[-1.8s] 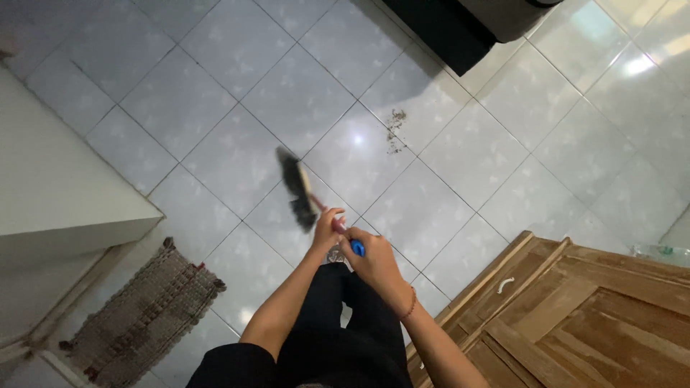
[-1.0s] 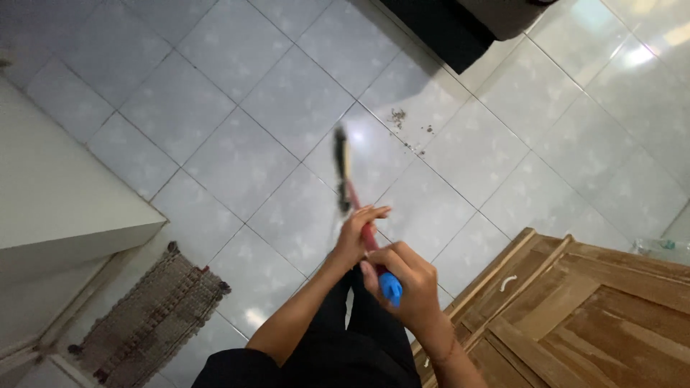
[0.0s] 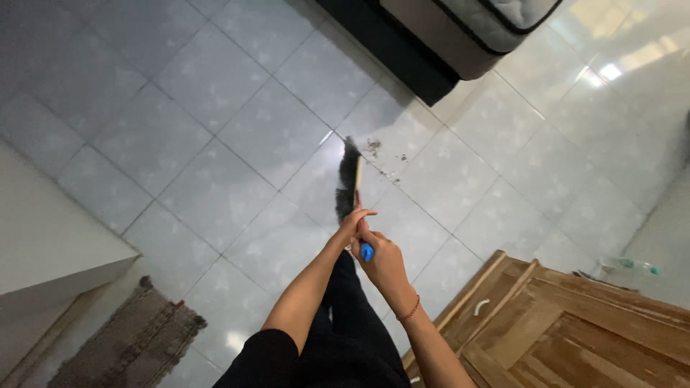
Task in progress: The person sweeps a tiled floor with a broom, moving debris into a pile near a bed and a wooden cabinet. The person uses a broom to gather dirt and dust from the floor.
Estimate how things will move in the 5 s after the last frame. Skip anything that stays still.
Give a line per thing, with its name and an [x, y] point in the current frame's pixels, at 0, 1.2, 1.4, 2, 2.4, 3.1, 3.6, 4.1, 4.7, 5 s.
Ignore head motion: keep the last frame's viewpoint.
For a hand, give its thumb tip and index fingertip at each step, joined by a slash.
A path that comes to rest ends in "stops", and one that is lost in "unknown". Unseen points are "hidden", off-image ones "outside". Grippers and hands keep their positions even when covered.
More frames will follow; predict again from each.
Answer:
broom with red handle and black bristles: [357, 197] [309, 197] [330, 197] [454, 184] [490, 185] [267, 158] [222, 140] [287, 118] [348, 117] [262, 97]
left hand: [373, 227]/[380, 210] [344, 210]/[338, 199] [371, 209]/[363, 199] [453, 217]/[460, 210] [478, 221]/[494, 222] [305, 193]/[315, 181] [261, 173]/[267, 159] [319, 154]/[328, 145] [351, 161]/[355, 160] [296, 146]/[301, 147]
right hand: [351, 244]/[355, 240] [355, 224]/[354, 218] [386, 224]/[384, 220] [458, 206]/[454, 230] [486, 219]/[484, 247] [305, 174]/[314, 195] [244, 156]/[252, 171] [295, 134]/[297, 153] [297, 133]/[305, 154] [246, 117]/[258, 139]

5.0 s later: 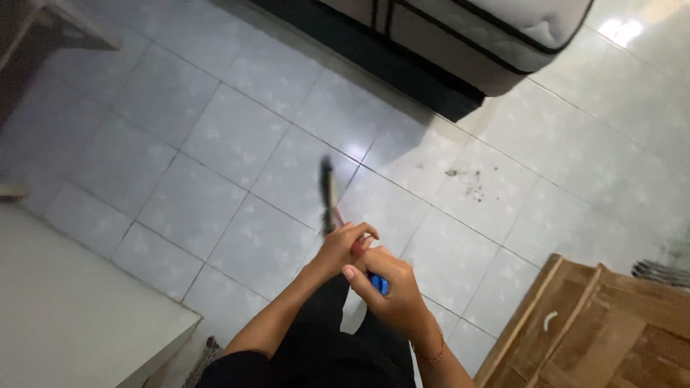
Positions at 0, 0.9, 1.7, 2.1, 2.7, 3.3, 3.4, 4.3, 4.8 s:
broom with red handle and black bristles: [337, 216] [267, 229] [395, 202] [329, 205] [250, 171] [361, 136] [378, 132] [311, 104] [420, 111]
left hand: [367, 242]/[373, 242] [310, 236]/[314, 232] [410, 230]/[419, 227] [360, 243]/[374, 236] [292, 194]/[287, 184] [381, 168]/[385, 161] [389, 166]/[394, 159] [323, 139]/[333, 123] [431, 149]/[437, 144]
right hand: [346, 269]/[361, 286] [305, 259]/[309, 251] [370, 256]/[381, 253] [330, 290]/[351, 291] [271, 201]/[280, 210] [352, 159]/[358, 176] [350, 154]/[360, 169] [352, 121]/[356, 121] [444, 125]/[443, 138]

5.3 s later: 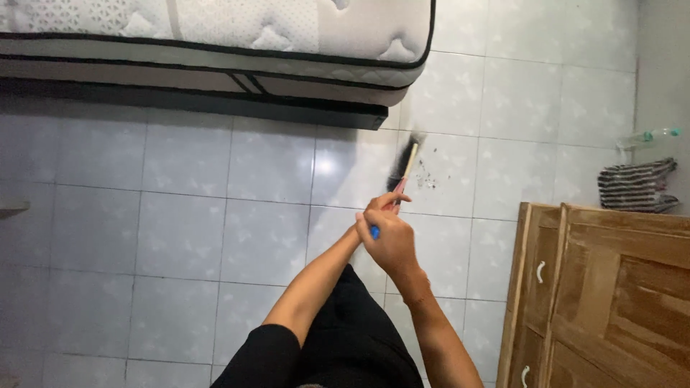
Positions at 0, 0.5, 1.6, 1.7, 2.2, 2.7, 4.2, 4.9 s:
broom with red handle and black bristles: [400, 186] [276, 204] [412, 161] [420, 156] [429, 204] [453, 168] [467, 182] [560, 237]
left hand: [401, 207]/[414, 197] [308, 218]/[320, 205] [426, 194]/[432, 189] [437, 191]/[443, 184] [459, 255]/[477, 253] [442, 211]/[455, 216] [443, 221]/[452, 229] [546, 296]/[560, 299]
right hand: [360, 218]/[367, 230] [297, 222]/[306, 239] [401, 190]/[409, 212] [415, 184]/[420, 205] [521, 200]/[510, 221] [482, 194]/[466, 214] [504, 224]/[482, 235] [673, 332]/[652, 324]

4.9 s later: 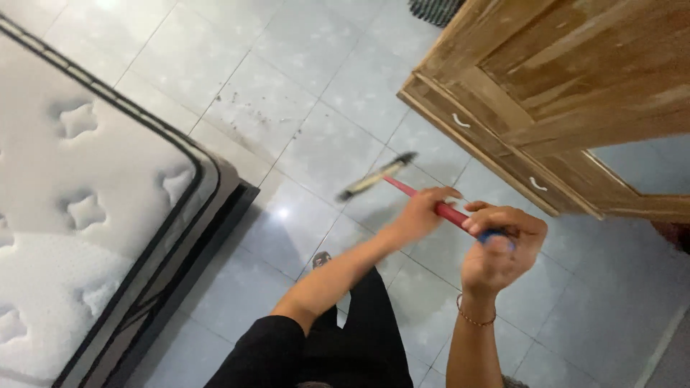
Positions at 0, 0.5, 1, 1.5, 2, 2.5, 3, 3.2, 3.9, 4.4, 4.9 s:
broom with red handle and black bristles: [402, 188] [482, 200] [395, 148] [446, 145] [510, 164] [430, 134] [442, 104] [513, 98] [484, 67] [432, 19] [483, 43]
left hand: [455, 205]/[464, 197] [489, 213]/[492, 206] [408, 175]/[423, 165] [458, 179]/[476, 164] [519, 175]/[512, 179] [439, 156]/[446, 154] [446, 154]/[459, 142] [524, 141]/[538, 132] [481, 95]/[483, 95] [445, 64]/[457, 50] [491, 80]/[498, 79]
right hand: [500, 228]/[492, 221] [473, 208]/[472, 205] [449, 172]/[448, 172] [547, 161]/[539, 169] [487, 171]/[491, 178] [466, 151]/[468, 158] [529, 133]/[524, 142] [604, 94]/[594, 117] [508, 43]/[511, 61] outside/[507, 20] [505, 9]/[509, 29]

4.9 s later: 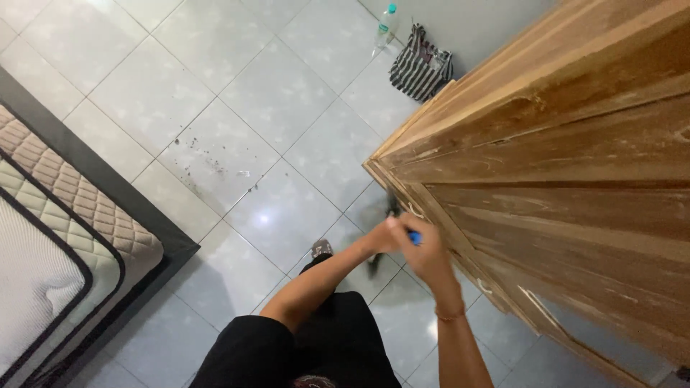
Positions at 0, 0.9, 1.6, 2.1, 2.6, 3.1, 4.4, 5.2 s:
broom with red handle and black bristles: [391, 214] [272, 141] [243, 244] [211, 159] [154, 70] [243, 189] [193, 254] [91, 93]
left hand: [408, 234]/[419, 230] [316, 164]/[313, 135] [284, 199]/[273, 193] [250, 135]/[250, 131] [227, 79]/[215, 68] [281, 165]/[272, 164] [227, 212]/[217, 209] [176, 105]/[151, 88]
right hand: [391, 224]/[394, 242] [319, 149]/[322, 171] [230, 173]/[241, 177] [197, 121]/[215, 132] [157, 58]/[176, 64] [216, 135]/[232, 139] [155, 200]/[165, 200] [55, 96]/[68, 97]

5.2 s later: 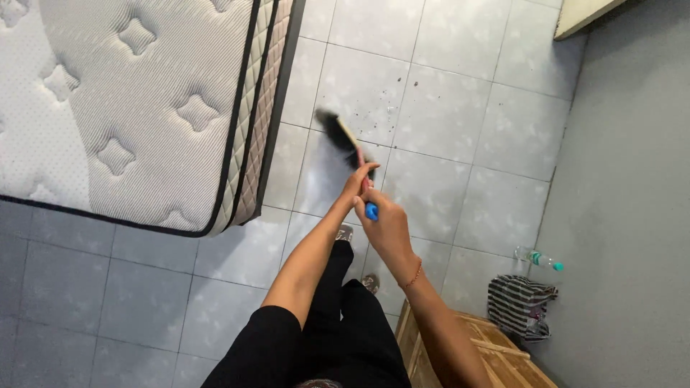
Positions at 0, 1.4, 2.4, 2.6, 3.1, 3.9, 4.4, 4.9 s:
broom with red handle and black bristles: [360, 160] [314, 139] [415, 231] [426, 220] [456, 186] [498, 287] [476, 225] [497, 224]
left hand: [381, 190]/[383, 163] [342, 166]/[357, 153] [451, 248]/[446, 246] [443, 243]/[445, 242] [462, 222]/[473, 217] [483, 299]/[486, 296] [459, 251]/[471, 250] [479, 259]/[494, 260]
right hand: [357, 201]/[361, 205] [364, 151]/[364, 159] [479, 226]/[473, 238] [475, 240]/[467, 254] [511, 271]/[499, 284] [507, 295]/[504, 299] [541, 279]/[523, 286] [579, 322]/[554, 328]

